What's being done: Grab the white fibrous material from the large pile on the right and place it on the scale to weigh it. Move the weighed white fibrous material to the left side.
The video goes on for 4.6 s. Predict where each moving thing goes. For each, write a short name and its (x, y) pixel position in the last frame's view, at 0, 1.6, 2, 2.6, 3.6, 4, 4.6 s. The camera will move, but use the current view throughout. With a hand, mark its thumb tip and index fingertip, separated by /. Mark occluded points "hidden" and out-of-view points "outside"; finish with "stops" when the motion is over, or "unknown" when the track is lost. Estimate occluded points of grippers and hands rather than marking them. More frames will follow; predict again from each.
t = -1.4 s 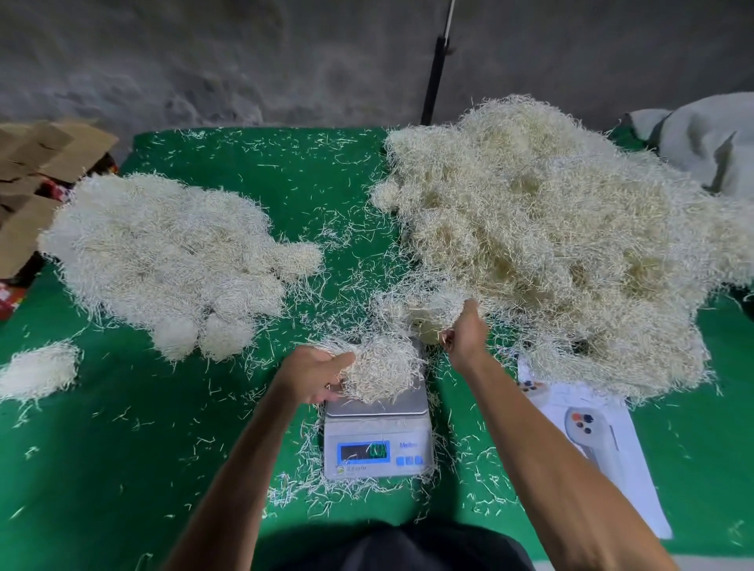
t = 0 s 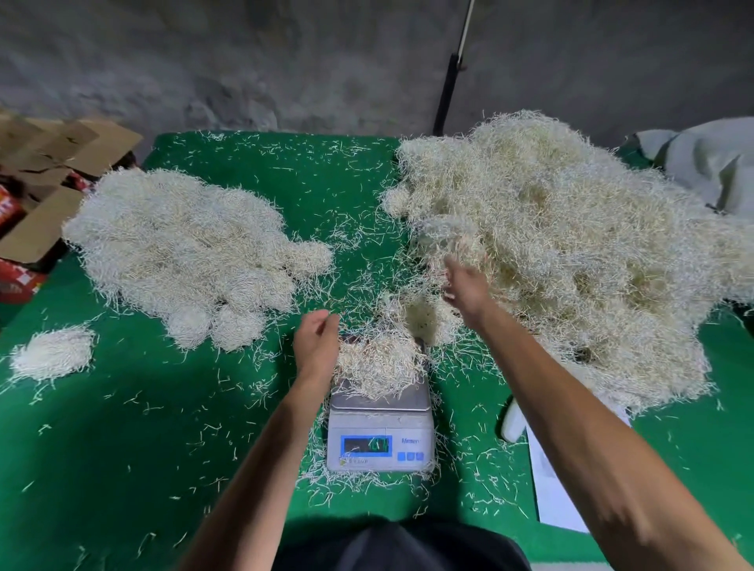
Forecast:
first clump of white fibers: (379, 365) (251, 238) hidden hidden hidden hidden hidden
second clump of white fibers: hidden hidden (411, 298) (386, 296) (394, 246) (400, 248) (325, 238)
left hand: (337, 318)/(330, 311) (257, 236)/(271, 255) (398, 269)/(392, 249) (404, 265)/(383, 272) (427, 187)/(401, 199) (388, 194)/(373, 215) (298, 215)/(292, 250)
right hand: (445, 257)/(437, 271) (353, 248)/(355, 243) (414, 318)/(431, 335) (416, 264)/(393, 288) (444, 221)/(431, 207) (432, 222)/(431, 223) (454, 237)/(462, 241)

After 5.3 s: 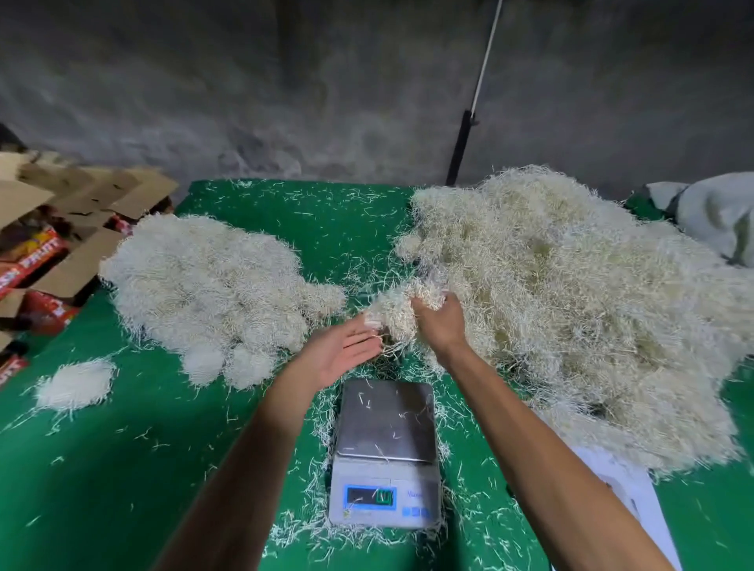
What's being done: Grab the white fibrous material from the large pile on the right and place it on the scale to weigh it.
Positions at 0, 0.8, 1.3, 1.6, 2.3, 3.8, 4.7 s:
second clump of white fibers: (404, 310) (402, 391) (402, 391) (402, 391) (395, 364) (351, 250) (314, 264)
left hand: (366, 321)/(368, 327) (314, 462)/(316, 443) (310, 485)/(310, 450) (310, 487)/(310, 451) (386, 357)/(404, 365) (329, 292)/(340, 294) (403, 288)/(418, 305)
right hand: (412, 301)/(446, 292) (452, 451)/(455, 453) (450, 482)/(461, 454) (451, 481)/(460, 455) (389, 353)/(394, 349) (353, 231)/(348, 242) (395, 311)/(390, 306)

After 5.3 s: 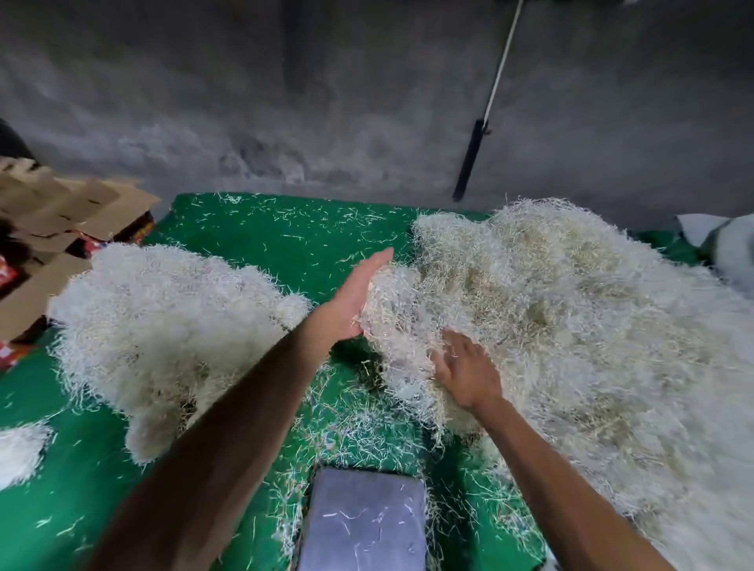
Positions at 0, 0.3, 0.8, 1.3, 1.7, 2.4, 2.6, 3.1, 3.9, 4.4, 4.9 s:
third clump of white fibers: (395, 318) (409, 392) (408, 356) (382, 368) (354, 339) (377, 293) (376, 285) (371, 291) (405, 347) (377, 474) (352, 504)
left hand: (408, 270)/(386, 266) (399, 387)/(383, 371) (439, 342)/(421, 337) (409, 340)/(375, 323) (391, 320)/(345, 309) (383, 260)/(352, 261) (374, 247)/(352, 258) (417, 255)/(356, 234) (387, 350)/(386, 347) (383, 472)/(325, 447) (281, 501)/(286, 489)
right hand: (432, 349)/(444, 335) (442, 357)/(465, 378) (484, 368)/(498, 372) (438, 370)/(443, 361) (416, 431)/(415, 417) (456, 411)/(465, 396) (422, 367)/(438, 341) (435, 333)/(431, 335) (422, 347)/(459, 316) (391, 496)/(410, 462) (462, 545)/(460, 538)

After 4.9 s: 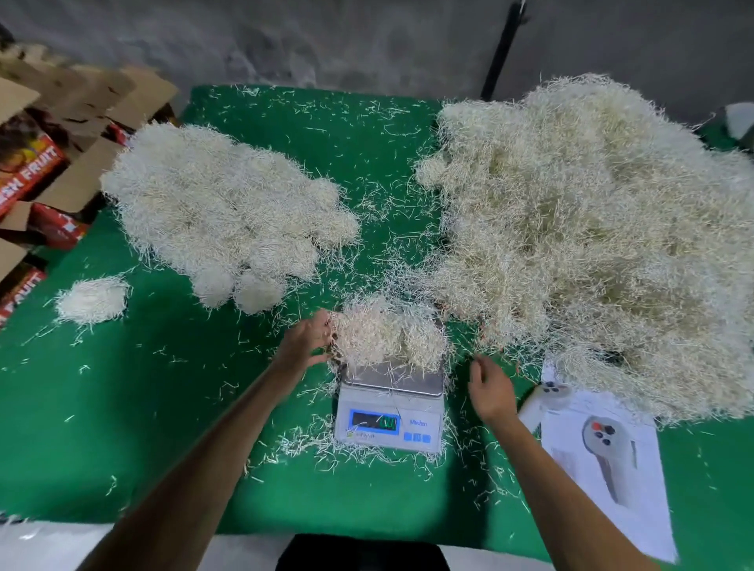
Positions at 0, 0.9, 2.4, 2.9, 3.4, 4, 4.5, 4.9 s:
third clump of white fibers: (386, 333) (386, 333) (386, 333) (386, 333) (380, 315) (335, 306) (349, 284) (325, 305)
left hand: (331, 320)/(332, 319) (321, 401)/(321, 369) (322, 400)/(325, 369) (308, 369)/(309, 357) (392, 300)/(356, 283) (332, 299)/(315, 310) (338, 277)/(346, 284) (316, 302)/(328, 309)
right hand: (474, 363)/(472, 363) (456, 408)/(466, 392) (457, 409)/(467, 390) (469, 361)/(460, 375) (399, 301)/(394, 310) (526, 216)/(516, 215) (394, 293)/(393, 308) (469, 214)/(471, 233)

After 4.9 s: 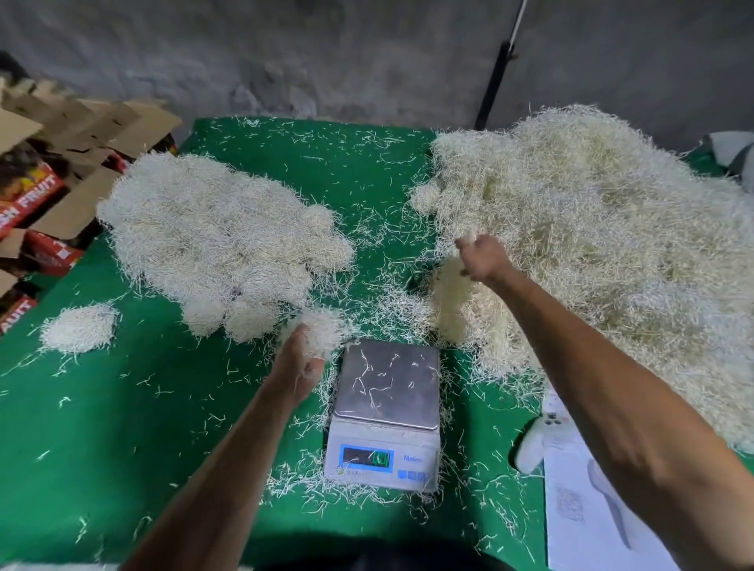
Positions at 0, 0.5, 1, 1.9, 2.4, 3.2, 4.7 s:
third clump of white fibers: (316, 333) (375, 345) (389, 371) (389, 371) (389, 371) (384, 333) (373, 358)
left hand: (307, 330)/(319, 337) (378, 326)/(350, 317) (338, 357)/(335, 365) (313, 442)/(316, 422) (312, 404)/(317, 402) (389, 318)/(350, 323) (361, 348)/(314, 347)
right hand: (461, 240)/(464, 259) (388, 343)/(393, 317) (459, 373)/(451, 362) (455, 437)/(458, 407) (462, 388)/(462, 381) (407, 324)/(403, 326) (414, 357)/(428, 344)

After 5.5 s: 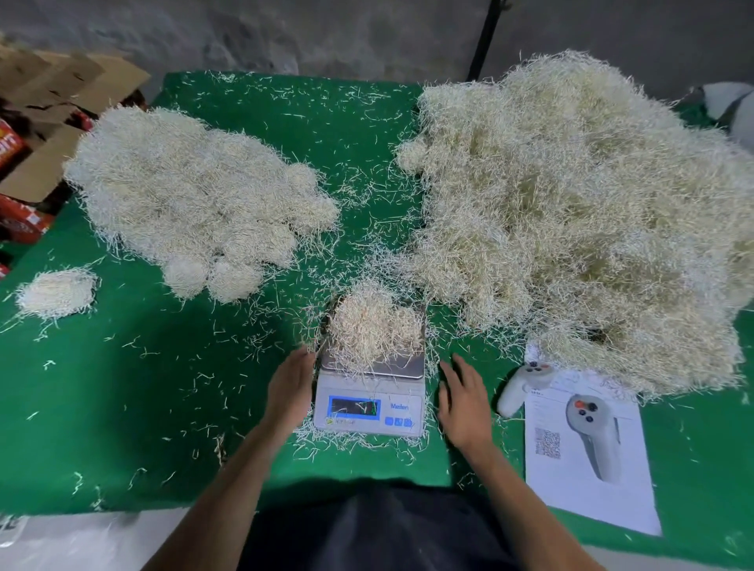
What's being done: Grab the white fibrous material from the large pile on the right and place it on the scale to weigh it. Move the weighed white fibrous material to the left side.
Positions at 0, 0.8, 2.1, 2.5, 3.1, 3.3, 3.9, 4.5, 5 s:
third clump of white fibers: (372, 324) (372, 324) (309, 274) (304, 278) (207, 241) (203, 245) (203, 245) hidden hidden
fourth clump of white fibers: hidden hidden hidden hidden hidden hidden hidden (417, 181) (462, 151)
left hand: (314, 358)/(319, 360) (306, 376)/(311, 359) (266, 238)/(315, 256) (283, 261)/(332, 265) (160, 213)/(205, 234) (219, 244)/(256, 257) (372, 250)/(383, 265) (420, 149)/(391, 152) (461, 145)/(457, 127)
right hand: (444, 384)/(445, 364) (442, 382)/(444, 364) (298, 271)/(286, 261) (293, 223)/(285, 267) (225, 231)/(223, 255) (254, 238)/(247, 258) (416, 289)/(430, 271) (418, 216)/(447, 173) (498, 148)/(498, 131)

